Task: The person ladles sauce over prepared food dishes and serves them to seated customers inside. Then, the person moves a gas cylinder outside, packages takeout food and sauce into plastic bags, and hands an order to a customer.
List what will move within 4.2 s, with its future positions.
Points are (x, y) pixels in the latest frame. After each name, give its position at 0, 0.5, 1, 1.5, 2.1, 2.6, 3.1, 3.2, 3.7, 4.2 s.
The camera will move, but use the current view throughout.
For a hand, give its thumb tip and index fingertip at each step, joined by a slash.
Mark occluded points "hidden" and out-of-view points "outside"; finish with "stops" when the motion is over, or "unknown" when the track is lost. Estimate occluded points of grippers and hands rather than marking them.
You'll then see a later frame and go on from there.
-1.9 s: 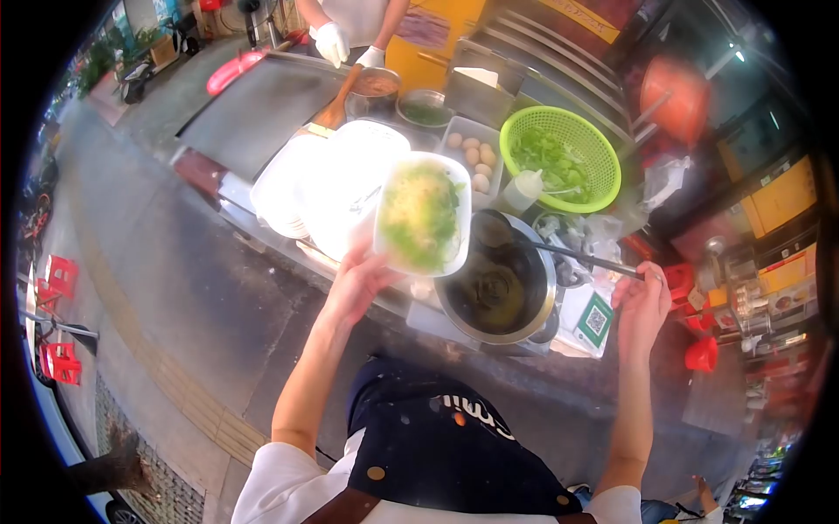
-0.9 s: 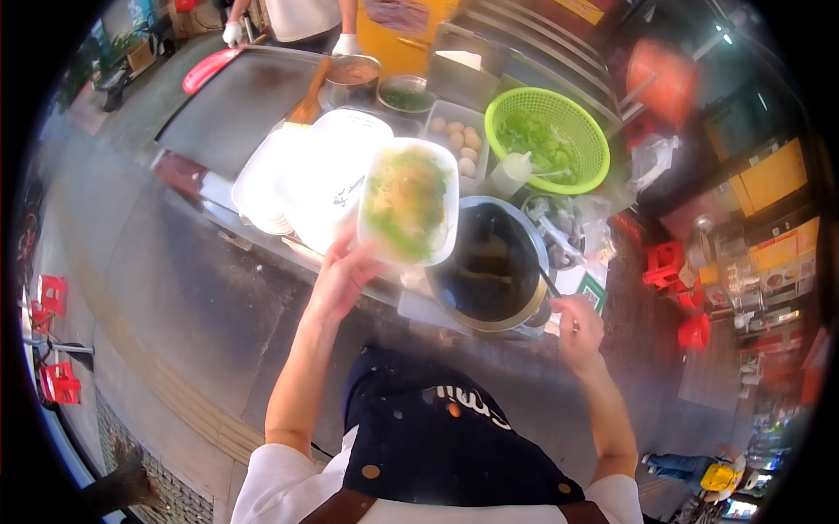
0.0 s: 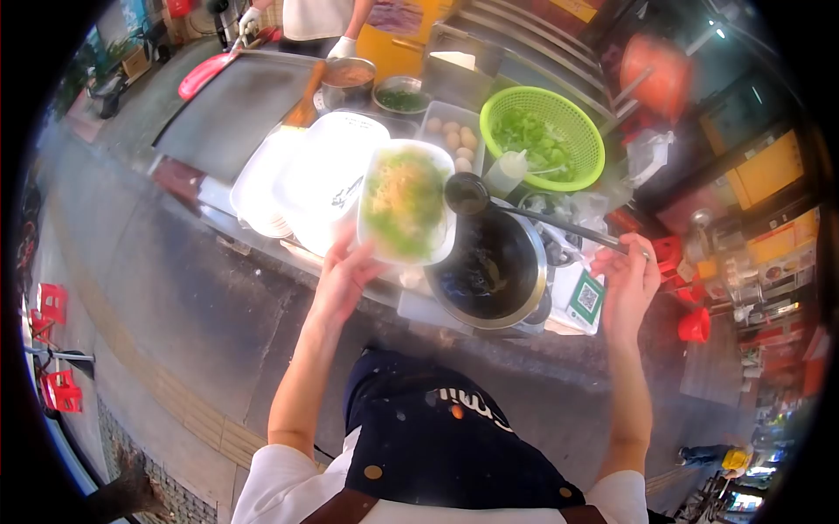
white tray of food with greens: (406, 202) (405, 203) (428, 217) (631, 289) (680, 267) (697, 207) (684, 154) (682, 144) (669, 108) (664, 97)
long-handled metal ladle: (537, 217) (515, 200) (532, 311) (635, 295) hidden hidden hidden hidden hidden hidden
left hand: (369, 242)/(370, 222) (364, 242)/(366, 220) (397, 260)/(394, 234) (636, 328)/(631, 306) (687, 272)/(684, 265) (704, 210)/(700, 205) (691, 154)/(688, 151) (687, 143)/(685, 140) (672, 106)/(670, 105) (666, 92)/(665, 92)
right hand: (637, 244)/(622, 239) (608, 253)/(596, 244) (557, 339)/(551, 332) (586, 364)/(588, 347) (629, 406)/(630, 406) (668, 323)/(669, 325) (682, 210)/(681, 209) (681, 219)/(680, 220) (669, 161)/(668, 162) (665, 121)/(663, 123)

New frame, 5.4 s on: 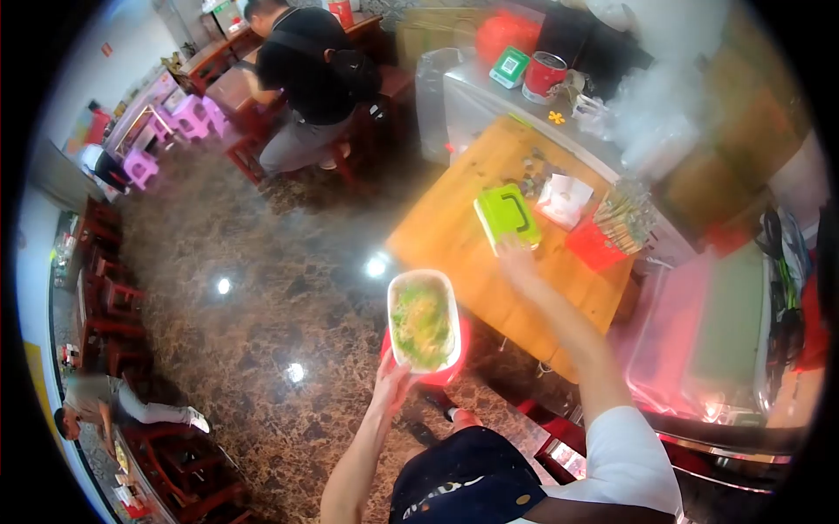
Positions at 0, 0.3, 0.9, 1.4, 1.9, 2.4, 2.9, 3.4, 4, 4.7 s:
white tray of food with greens: (423, 321) (449, 293) (472, 261) (473, 262) (473, 262) hidden hidden hidden hidden hidden
box with green lid and handle: (507, 217) (526, 219) (525, 211) (529, 208) (529, 208) hidden hidden hidden hidden hidden
left hand: (408, 364)/(402, 342) (439, 329)/(430, 309) (479, 315)/(479, 298) (389, 458)/(385, 456) (421, 506)/(416, 497) outside outside outside outside outside
right hand: (504, 258)/(500, 246) (539, 261)/(538, 250) (537, 249)/(534, 229) (531, 248)/(535, 236) (399, 420)/(400, 420) outside outside outside outside outside

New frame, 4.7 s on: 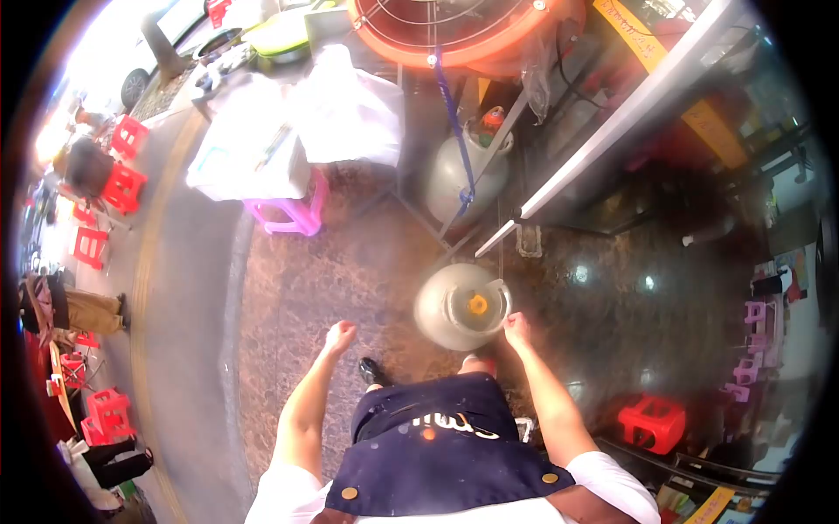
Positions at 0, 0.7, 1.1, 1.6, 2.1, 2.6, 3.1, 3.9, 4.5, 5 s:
grey gas cylinder with yellow valve: (461, 307) (458, 309) (437, 322) (397, 323) (285, 299) (162, 257) (121, 198) (159, 78) (185, 36) (188, 23)
left hand: (354, 329)/(352, 326) (455, 302)/(446, 305) (430, 328)/(431, 334) (374, 328)/(373, 337) (251, 302)/(252, 313) (133, 254)/(135, 260) (104, 195)/(104, 200) (146, 74)/(145, 76) (178, 28)/(176, 31) (183, 14)/(183, 16)
right hand: (505, 322)/(510, 319) (486, 307)/(489, 308) (464, 311)/(468, 315) (403, 312)/(409, 315) (273, 279)/(279, 278) (145, 230)/(151, 229) (109, 179)/(114, 178) (156, 65)/(159, 64) (185, 25)/(185, 25) (190, 14)/(191, 13)

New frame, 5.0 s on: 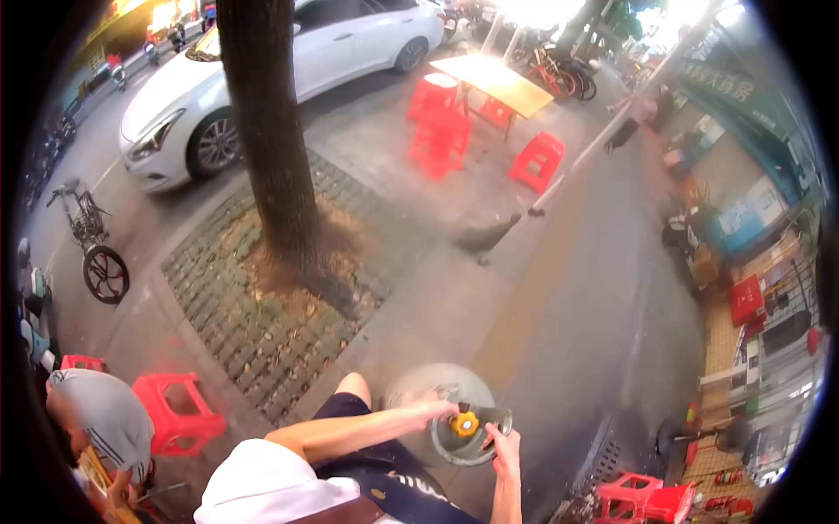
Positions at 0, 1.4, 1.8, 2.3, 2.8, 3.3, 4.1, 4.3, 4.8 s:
grey gas cylinder with yellow valve: (446, 411) (349, 229) (355, 236) stops
left hand: (461, 411)/(454, 409) (327, 194)/(325, 200) (341, 202)/(334, 208) (346, 248)/(346, 264) (509, 369)/(513, 389) (493, 464)/(484, 462) outside outside outside
right hand: (488, 425)/(492, 427) (402, 205)/(405, 204) (460, 236)/(465, 239) (418, 261)/(416, 270) (497, 368)/(509, 364) outside outside outside unknown

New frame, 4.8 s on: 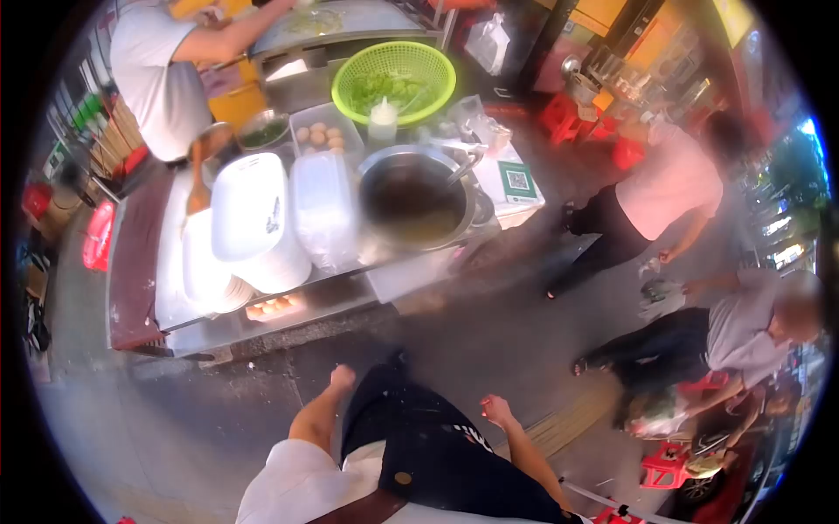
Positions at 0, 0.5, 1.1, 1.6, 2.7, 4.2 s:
small clear plastic bag: hidden hidden (462, 130) (454, 128) (544, 141) (528, 153)
left hand: (352, 381)/(353, 383) (435, 302)/(430, 305) (446, 134)/(445, 130) (441, 135)/(433, 131) (538, 135)/(529, 134) (517, 164)/(519, 169)
right hand: (490, 404)/(485, 402) (527, 266)/(531, 274) (482, 142)/(483, 135) (462, 112)/(462, 112) (543, 130)/(543, 133) (533, 135)/(531, 124)

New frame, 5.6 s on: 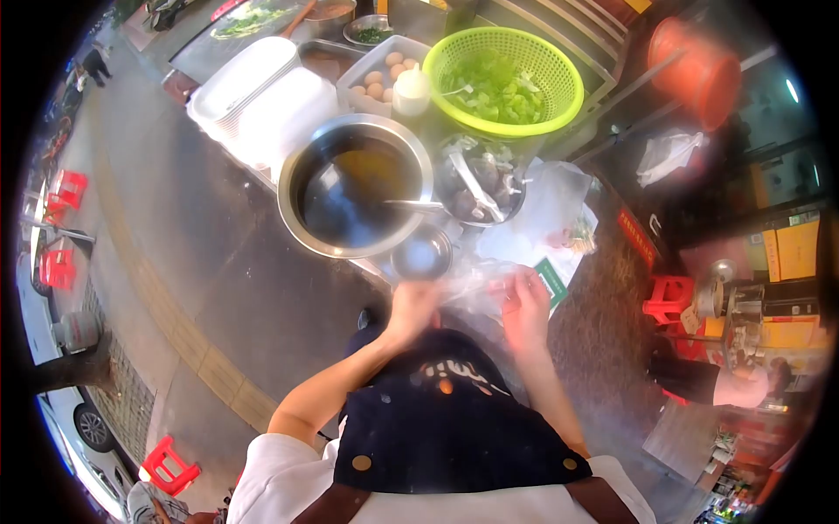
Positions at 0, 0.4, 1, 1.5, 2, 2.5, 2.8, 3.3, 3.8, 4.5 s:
long-handled metal ladle: (412, 204) (412, 204) (412, 204) (373, 200) (427, 195) (373, 249) (374, 231) (413, 194) (400, 230) (403, 225)
small steel bowl: (421, 253) (421, 253) (418, 279) (343, 305) (323, 254) (338, 213) (310, 232) (317, 236) (356, 210) (363, 255)
small clear plastic bag: (469, 288) (448, 282) (418, 289) (357, 320) (326, 278) (342, 240) (321, 259) (321, 259) (362, 235) (384, 284)
left hand: (443, 284)/(438, 307) (409, 308)/(429, 287) (391, 294)/(385, 266) (323, 330)/(317, 298) (291, 274)/(289, 236) (302, 227)/(300, 196) (279, 253)/(277, 220) (285, 256)/(283, 223) (322, 228)/(318, 197) (341, 288)/(323, 253)
right hand: (518, 272)/(513, 268) (484, 291)/(472, 270) (440, 301)/(449, 256) (379, 200)/(382, 194) (512, 194)/(492, 196) (416, 315)/(405, 306) (396, 266)/(385, 257) (501, 199)/(485, 199) (470, 303)/(459, 294) (440, 250)/(433, 243)

